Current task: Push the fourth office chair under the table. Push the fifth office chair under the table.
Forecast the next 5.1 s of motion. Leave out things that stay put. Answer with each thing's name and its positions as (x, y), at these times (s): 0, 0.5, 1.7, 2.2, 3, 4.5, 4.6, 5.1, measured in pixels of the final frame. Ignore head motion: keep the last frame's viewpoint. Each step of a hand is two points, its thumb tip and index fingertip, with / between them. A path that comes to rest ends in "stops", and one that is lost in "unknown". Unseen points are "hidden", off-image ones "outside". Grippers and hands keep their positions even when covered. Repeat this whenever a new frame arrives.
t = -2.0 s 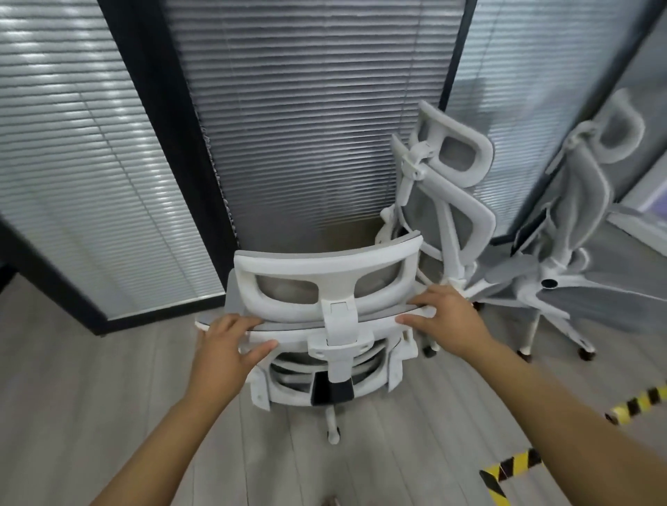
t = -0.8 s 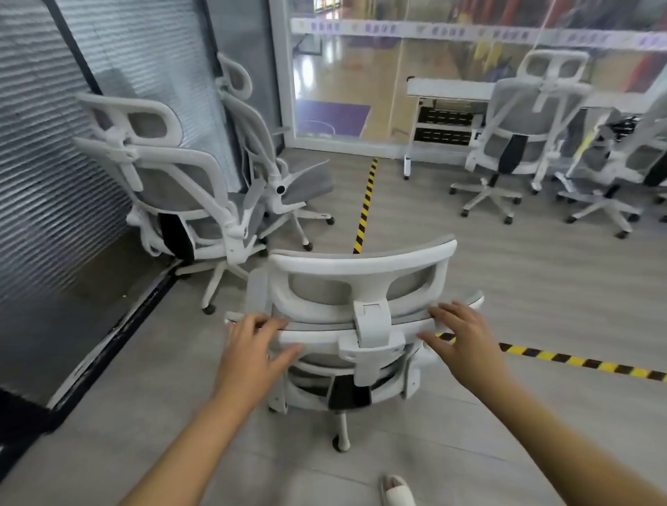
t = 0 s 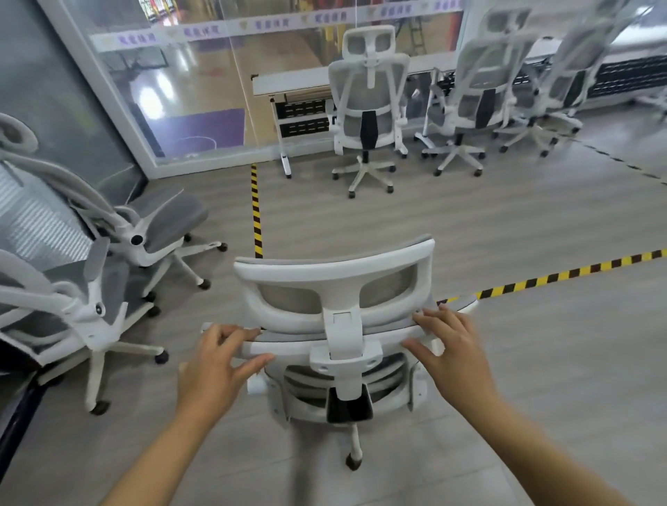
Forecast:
white office chair with grey mesh: (342, 349) (422, 249) (567, 109) (598, 79) (658, 57) hidden hidden hidden
left hand: (268, 357)/(257, 336) (363, 241)/(354, 230) (544, 96)/(530, 101) (578, 73)/(567, 76) (642, 54)/(642, 47) outside outside outside
right hand: (406, 342)/(414, 319) (466, 240)/(473, 227) (606, 103)/(611, 101) (640, 73)/(643, 72) outside outside outside outside

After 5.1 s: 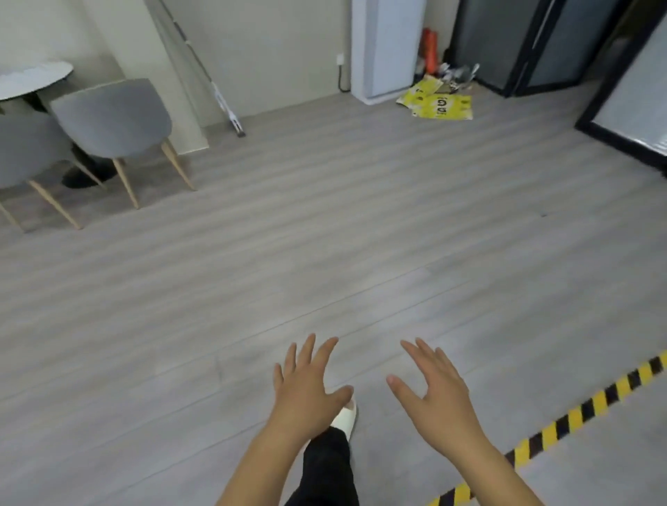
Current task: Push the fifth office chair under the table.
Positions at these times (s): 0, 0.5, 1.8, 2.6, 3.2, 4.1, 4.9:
left hand: (350, 380)/(335, 332) (495, 235)/(494, 207) outside outside outside outside outside
right hand: (390, 372)/(402, 336) (541, 246)/(568, 239) outside outside outside outside outside

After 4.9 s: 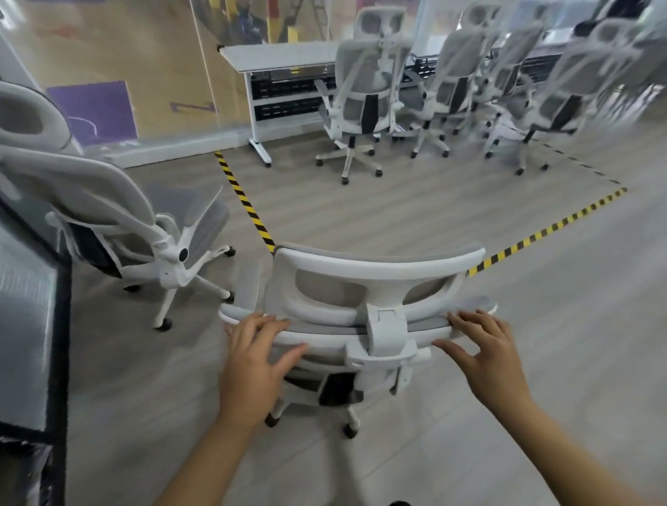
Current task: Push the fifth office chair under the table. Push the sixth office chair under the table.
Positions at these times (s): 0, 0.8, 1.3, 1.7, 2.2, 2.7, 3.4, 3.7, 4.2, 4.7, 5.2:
white office chair with grey mesh: (349, 344) (383, 240) (433, 202) (463, 180) (487, 153) (506, 129) (491, 128) stops
left hand: (305, 346)/(292, 326) (390, 173)/(385, 162) (446, 119)/(438, 119) (493, 100)/(486, 99) (526, 79)/(518, 80) (544, 71)/(545, 62) (530, 94)/(517, 83) (515, 101)/(501, 95) (476, 134)/(463, 132) (378, 155)/(360, 154) (237, 211)/(204, 224)
right hand: (439, 344)/(449, 317) (473, 180)/(480, 173) (507, 125)/(512, 127) (545, 106)/(549, 107) (569, 83)/(571, 83) (578, 77)/(582, 72) (548, 86)/(540, 84) (529, 90)/(516, 86) (474, 104)/(458, 96) (367, 128)/(349, 124) (222, 155)/(199, 143)

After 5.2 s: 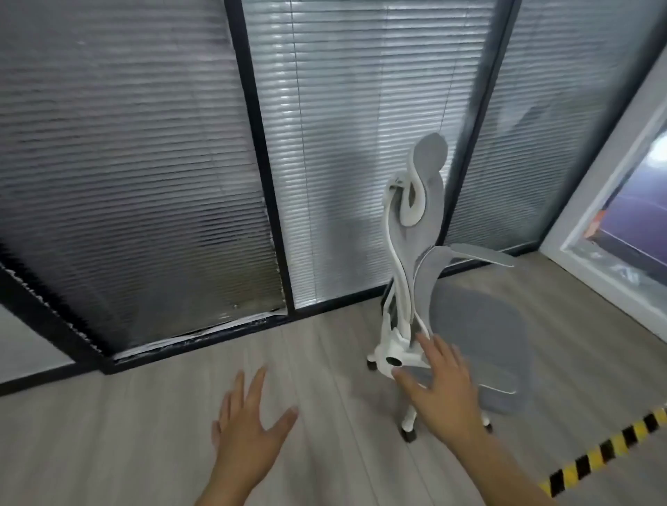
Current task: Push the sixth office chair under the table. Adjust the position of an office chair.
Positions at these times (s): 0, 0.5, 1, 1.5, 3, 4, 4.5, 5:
white office chair with grey mesh: (432, 303) (432, 303) (433, 301) (441, 319) outside outside outside outside
left hand: (294, 404)/(261, 362) (347, 202)/(349, 176) (390, 178)/(407, 166) (399, 192)/(412, 187) outside unknown
right hand: (396, 369)/(416, 331) (363, 220)/(379, 200) (379, 229)/(389, 214) (391, 245)/(402, 232) outside unknown

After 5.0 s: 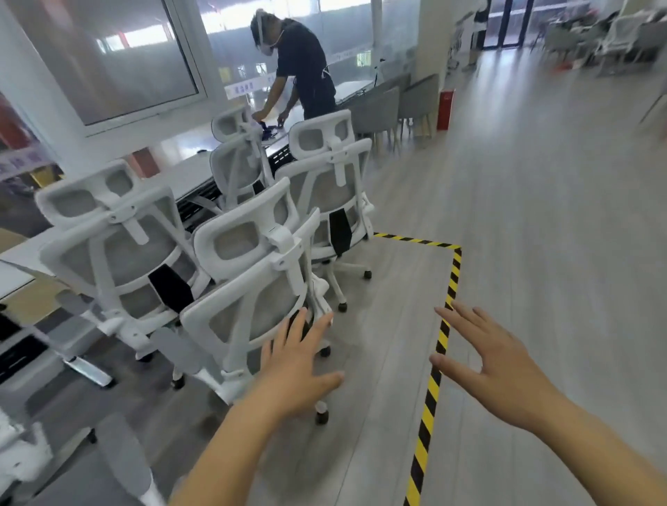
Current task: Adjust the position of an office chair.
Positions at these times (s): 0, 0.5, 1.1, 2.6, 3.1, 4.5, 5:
white office chair with grey mesh: (328, 198) (328, 198) (328, 198) (356, 192) (382, 193) (364, 265) (364, 265)
left hand: (344, 371)/(329, 306) (400, 249)/(374, 217) (358, 151)/(337, 142) (387, 134)/(368, 137) (417, 137)/(401, 135) (420, 101)/(404, 100) (362, 123)/(348, 126)
right hand: (435, 354)/(438, 303) (435, 219)/(427, 200) (428, 134)/(424, 127) (385, 126)/(380, 129) (412, 123)/(404, 127) (417, 99)/(404, 98) (365, 109)/(354, 107)

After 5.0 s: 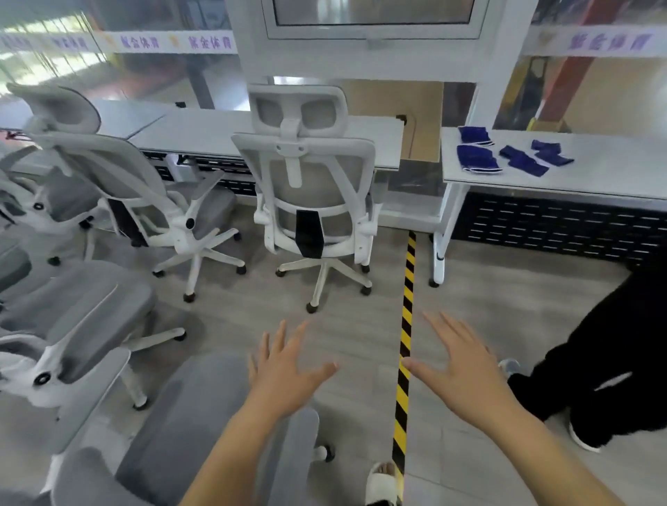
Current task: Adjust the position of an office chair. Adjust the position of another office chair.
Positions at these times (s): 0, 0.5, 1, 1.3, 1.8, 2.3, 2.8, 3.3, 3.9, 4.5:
white office chair with grey mesh: (311, 198) (311, 198) (311, 198) (313, 195) (291, 177) (263, 182) (227, 192) (214, 206) (187, 207) (161, 198)
left hand: (335, 360)/(307, 315) (296, 208)/(273, 184) (262, 139)/(244, 117) (238, 136)/(245, 134) (229, 134)/(238, 136) (204, 145)/(215, 151) (178, 177)/(188, 173) (169, 196)/(174, 186) (154, 214)/(165, 203) (50, 200)/(69, 177)
right hand: (404, 352)/(426, 302) (363, 168)/(371, 146) (292, 75)/(292, 64) (264, 72)/(277, 66) (246, 71)/(266, 99) (212, 91)/(242, 114) (183, 110)/(226, 113) (209, 180)/(226, 181) (193, 200)/(210, 197) (75, 230)/(116, 217)

